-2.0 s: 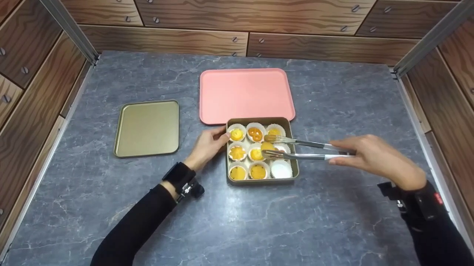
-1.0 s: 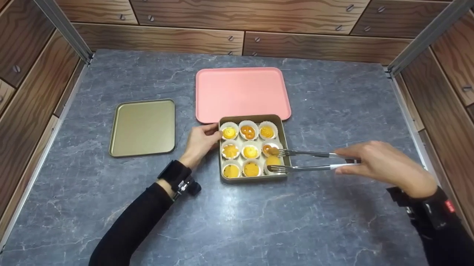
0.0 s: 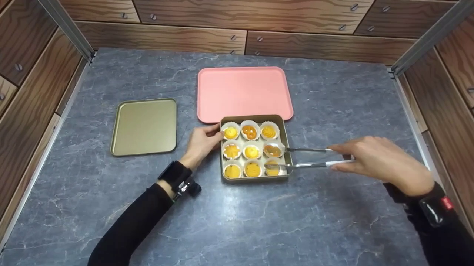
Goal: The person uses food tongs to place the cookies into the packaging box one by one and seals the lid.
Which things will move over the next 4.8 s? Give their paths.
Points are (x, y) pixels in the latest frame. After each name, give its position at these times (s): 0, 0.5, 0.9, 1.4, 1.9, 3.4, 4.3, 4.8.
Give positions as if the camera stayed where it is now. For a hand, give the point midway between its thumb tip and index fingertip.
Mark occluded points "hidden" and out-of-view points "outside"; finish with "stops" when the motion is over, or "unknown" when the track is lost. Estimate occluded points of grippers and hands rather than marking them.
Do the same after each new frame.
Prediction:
metal food tongs: (318, 157) (327, 130) (333, 130) (333, 132) stops
square gold tin lid: (144, 127) (144, 127) (144, 127) (144, 127) (144, 127) (144, 127) (146, 130) (152, 111)
left hand: (230, 133) (230, 133) (231, 133) (231, 133) (231, 133) (145, 118) (130, 128) (135, 116)
right hand: (334, 162) (338, 139) (342, 139) (340, 144) (339, 149) (311, 139) (309, 144) (312, 149)

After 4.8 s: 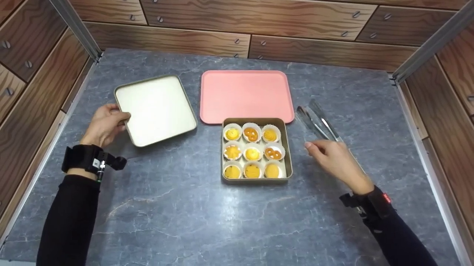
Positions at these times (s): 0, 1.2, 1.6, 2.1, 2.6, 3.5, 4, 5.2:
square gold tin lid: (156, 110) (240, 104) (261, 118) (262, 130) (262, 128) (257, 133) (257, 140) (257, 148)
left hand: (139, 115) (211, 110) (229, 118) (239, 132) (236, 136) (231, 129) (233, 135) (232, 143)
right hand: (312, 152) (296, 134) (296, 131) (299, 130) (301, 135) (295, 141) (296, 147) (294, 153)

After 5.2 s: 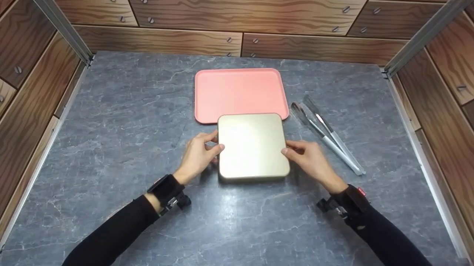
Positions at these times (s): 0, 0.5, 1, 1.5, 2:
left hand: (228, 142) (227, 140) (246, 127) unknown
right hand: (290, 149) (290, 149) (273, 127) stops

